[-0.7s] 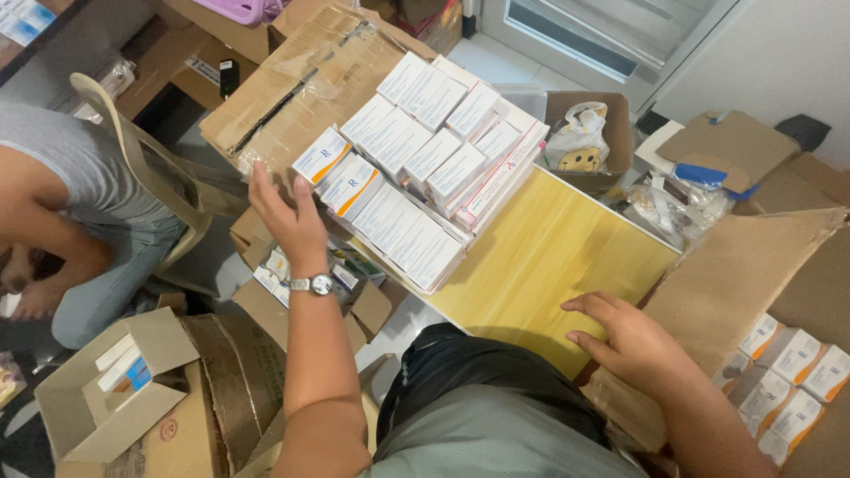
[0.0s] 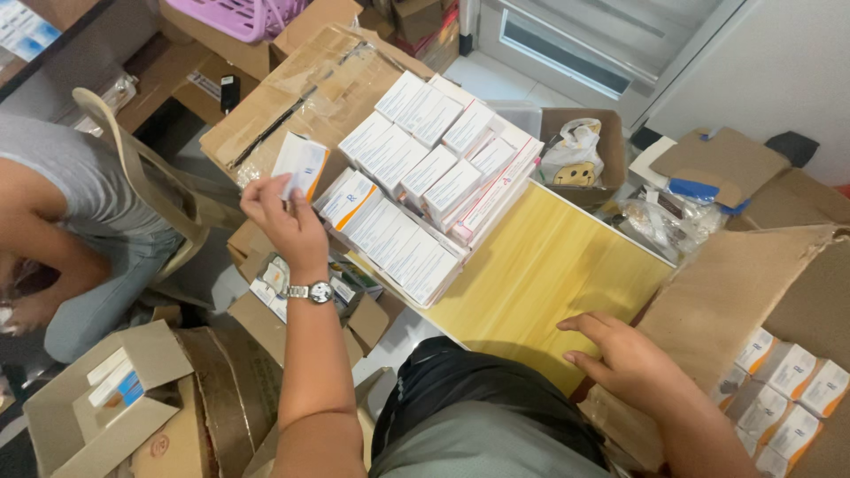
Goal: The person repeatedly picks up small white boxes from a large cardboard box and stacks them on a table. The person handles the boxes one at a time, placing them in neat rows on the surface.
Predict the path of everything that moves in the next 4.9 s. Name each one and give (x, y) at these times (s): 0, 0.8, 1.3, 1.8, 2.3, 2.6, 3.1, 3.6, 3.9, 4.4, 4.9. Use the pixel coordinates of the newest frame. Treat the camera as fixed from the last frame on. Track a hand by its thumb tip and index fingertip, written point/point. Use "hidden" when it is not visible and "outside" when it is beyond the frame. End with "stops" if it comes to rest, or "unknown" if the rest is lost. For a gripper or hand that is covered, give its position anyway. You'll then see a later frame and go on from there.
white medicine box with orange stripe: (300, 166) (339, 186) (322, 181) stops
small white medicine box: hidden hidden hidden hidden hidden hidden outside (489, 278) (453, 282) (464, 280) (525, 228)
left hand: (300, 195)/(289, 178) (348, 219)/(316, 186) (454, 276)/(390, 222) (577, 309)/(562, 247) (630, 372)/(660, 345) (675, 438)/(723, 402) (786, 408)/(808, 299) (491, 300)/(481, 275) (463, 313)/(446, 285) (463, 303)/(458, 278) (511, 231)/(519, 220)
right hand: (569, 357)/(563, 325) (572, 363)/(562, 327) (751, 330)/(767, 314) (741, 386)/(804, 405) (749, 379)/(824, 403) (764, 379)/outside outside (582, 321)/(599, 288) (579, 328)/(594, 295) (580, 336)/(595, 300) (582, 336)/(599, 302)

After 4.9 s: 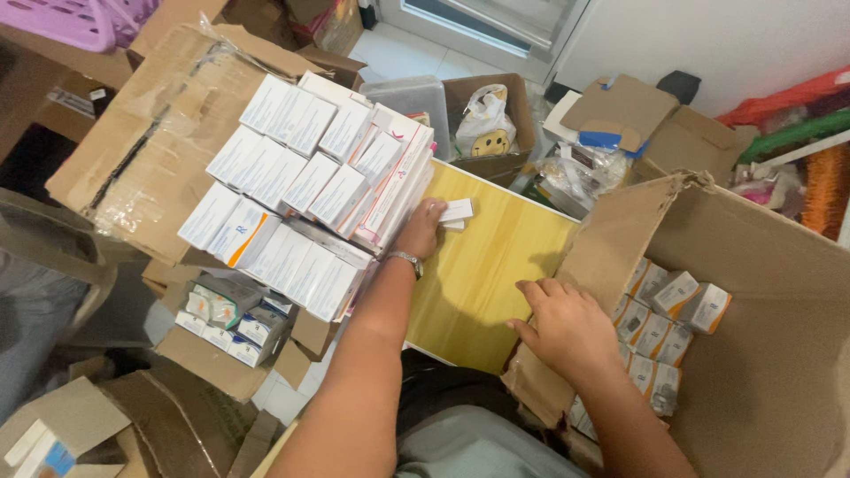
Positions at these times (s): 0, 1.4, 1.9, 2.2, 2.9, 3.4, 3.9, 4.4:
small white medicine box: (675, 293) (675, 293) (675, 293) (691, 282) (675, 282) (694, 283) (632, 266) (448, 265)
left hand: (439, 219)/(445, 207) (471, 226)/(491, 205) (669, 355)/(681, 349) (653, 386)/(669, 382) (612, 351)/(610, 349) (629, 385)/(662, 357) (621, 350)/(618, 258) (443, 265)/(451, 255)
right hand: (512, 322)/(523, 284) (518, 318)/(526, 282) (760, 262)/(768, 269) (667, 298)/(705, 271) (645, 306)/(676, 286) (727, 291)/(711, 280) (620, 297)/(634, 257) (513, 323)/(521, 269)

